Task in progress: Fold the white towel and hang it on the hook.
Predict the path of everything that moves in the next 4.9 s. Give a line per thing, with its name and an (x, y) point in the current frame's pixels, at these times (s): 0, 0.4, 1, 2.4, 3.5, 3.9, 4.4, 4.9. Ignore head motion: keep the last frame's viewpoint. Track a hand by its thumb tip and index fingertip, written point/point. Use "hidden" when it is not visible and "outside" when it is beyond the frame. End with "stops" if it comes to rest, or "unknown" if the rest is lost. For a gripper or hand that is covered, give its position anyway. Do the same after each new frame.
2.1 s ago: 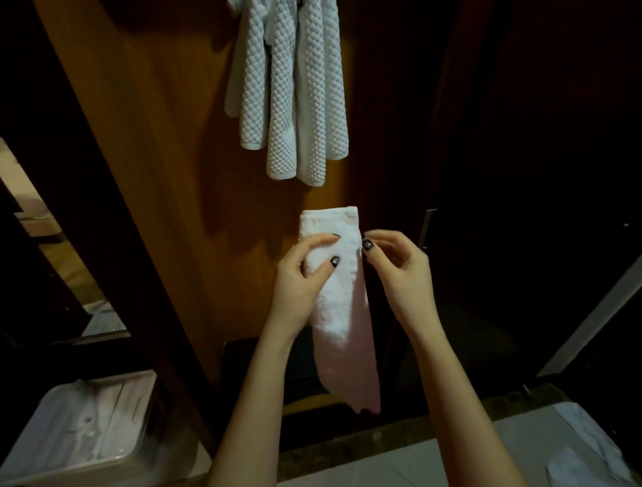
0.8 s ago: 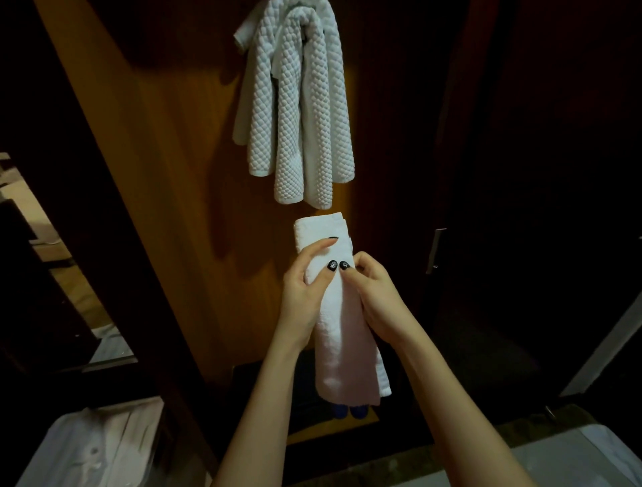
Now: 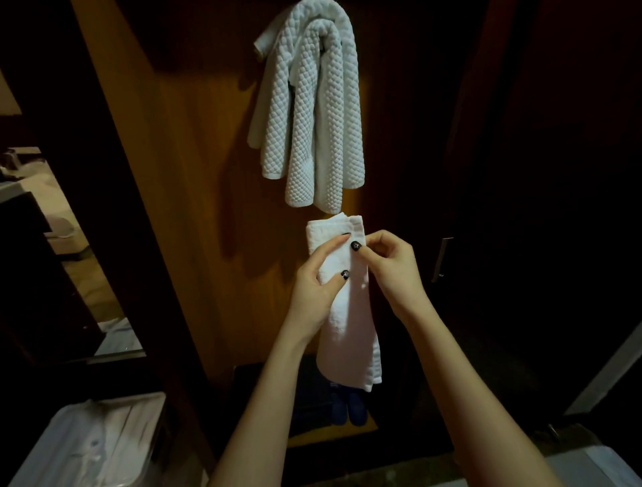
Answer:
small white towel: (347, 304) (351, 300) (348, 261) (350, 261) (360, 263) (368, 232) (336, 110) outside
left hand: (347, 272)/(349, 232) (350, 268)/(348, 230) (335, 223)/(322, 193) (319, 215)/(301, 194) (305, 233)/(302, 220) (299, 222)/(306, 210) (265, 113)/(267, 90) outside
right hand: (355, 245)/(354, 250) (353, 235)/(353, 239) (357, 292)/(389, 303) (402, 304)/(393, 316) (428, 286)/(425, 278) (447, 237)/(433, 229) (418, 119)/(409, 99) outside

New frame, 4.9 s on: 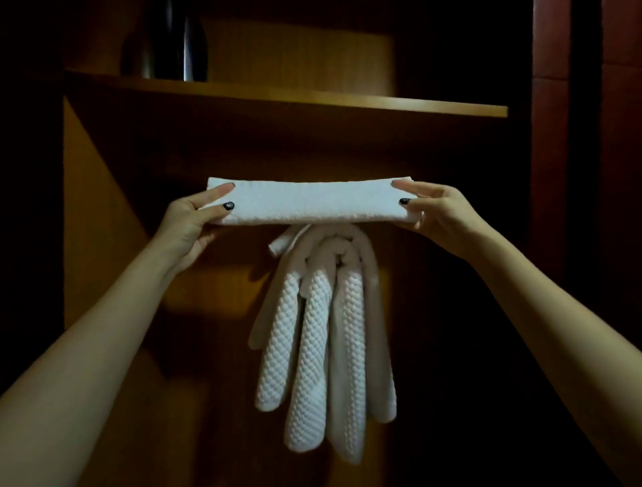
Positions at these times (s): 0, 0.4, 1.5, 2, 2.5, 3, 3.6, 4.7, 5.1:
small white towel: (313, 202) (306, 209) (323, 210) (322, 210) (322, 211) (324, 210) (324, 210) hidden hidden
left hand: (231, 208)/(234, 186) (240, 215)/(241, 202) (272, 225)/(278, 230) (294, 213)/(295, 207) (289, 213)/(288, 207) (304, 195)/(305, 185) (504, 370)/(502, 339) outside outside
right hand: (401, 210)/(390, 189) (365, 210)/(359, 208) (364, 237)/(358, 237) (341, 216)/(340, 212) (343, 219)/(340, 218) (355, 199)/(354, 186) (572, 429)/(568, 384) unknown

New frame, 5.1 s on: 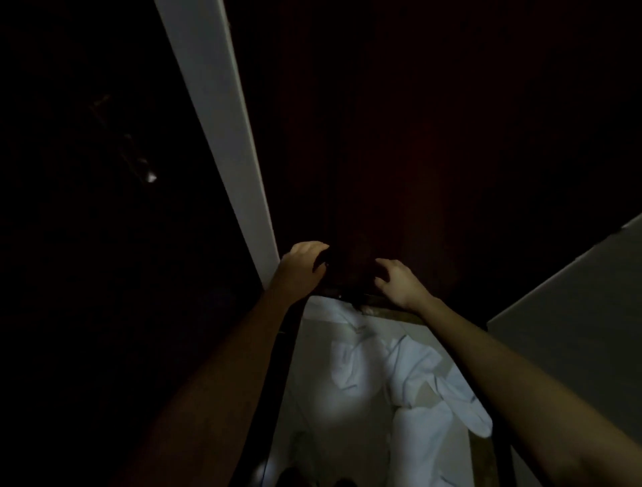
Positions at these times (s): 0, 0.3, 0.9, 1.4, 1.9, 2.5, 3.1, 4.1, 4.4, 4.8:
small white towel: (334, 312) (334, 312) (334, 312) (339, 314) (350, 319) (381, 234) (391, 126) hidden hidden hidden
left hand: (322, 262)/(324, 244) (330, 276)/(334, 264) (341, 303)/(342, 293) (336, 308)/(333, 305) (344, 308)/(341, 310) (363, 217)/(360, 223) (370, 50)/(380, 50) unknown
right hand: (375, 279)/(378, 258) (366, 282)/(371, 270) (359, 311)/(363, 306) (359, 318)/(359, 319) (371, 315)/(371, 318) (412, 224)/(406, 214) (403, 59)/(404, 63) unknown

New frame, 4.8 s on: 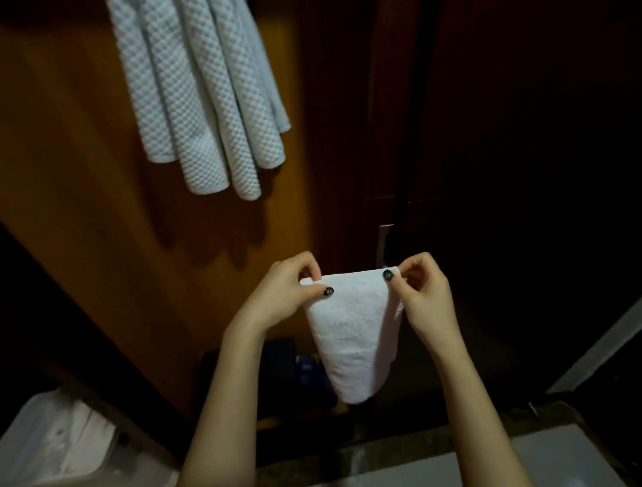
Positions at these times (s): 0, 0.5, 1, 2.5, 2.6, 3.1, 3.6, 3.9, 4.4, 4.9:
small white towel: (354, 331) (363, 349) (373, 379) (334, 345) (335, 342) (338, 300) (340, 296) (340, 284) (344, 291) (345, 292)
left hand: (331, 289)/(319, 283) (320, 307)/(317, 280) (350, 326)/(350, 330) (314, 305)/(295, 257) (314, 301)/(291, 251) (309, 256)/(322, 238) (318, 244)/(319, 222) (322, 237)/(322, 215) (316, 236)/(310, 213) (328, 236)/(323, 205)
right hand: (388, 273)/(393, 274) (366, 290)/(356, 287) (378, 319)/(367, 312) (333, 285)/(334, 285) (337, 277)/(336, 277) (350, 311)/(351, 310) (351, 312)/(360, 323) (345, 305)/(361, 319) (363, 285)/(360, 287) (355, 287)/(353, 319)

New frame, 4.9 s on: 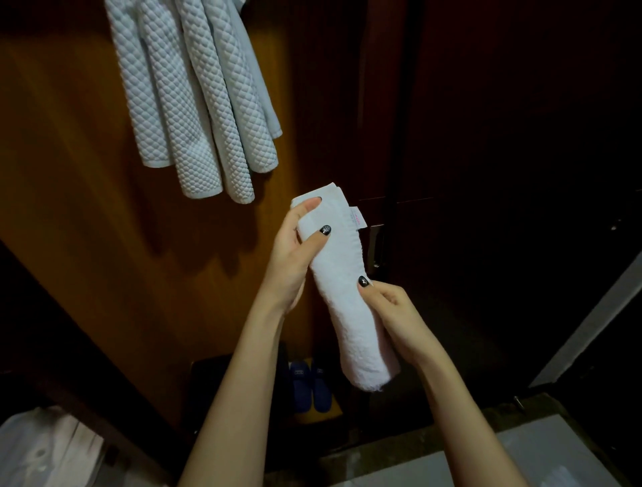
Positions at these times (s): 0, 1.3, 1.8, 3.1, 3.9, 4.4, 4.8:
small white towel: (343, 285) (350, 270) (332, 267) (205, 28) outside outside outside
left hand: (327, 231)/(321, 203) (314, 235)/(311, 218) (296, 236)/(290, 219) (106, 51)/(104, 19) outside outside outside
right hand: (354, 278)/(352, 310) (397, 291)/(404, 316) (383, 304)/(393, 304) (304, 39)/(292, 5) outside outside outside

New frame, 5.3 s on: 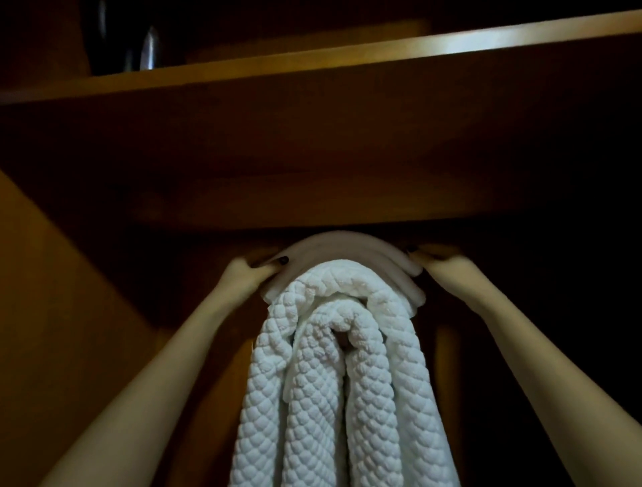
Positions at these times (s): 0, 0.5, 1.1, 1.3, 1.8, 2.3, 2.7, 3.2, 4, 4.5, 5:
small white towel: (343, 239) (342, 240) (357, 249) (357, 249) hidden hidden hidden hidden hidden hidden hidden
left hand: (284, 261)/(282, 257) (288, 242)/(289, 235) outside/(589, 390) unknown
right hand: (411, 252)/(409, 244) (397, 262)/(401, 251) outside unknown

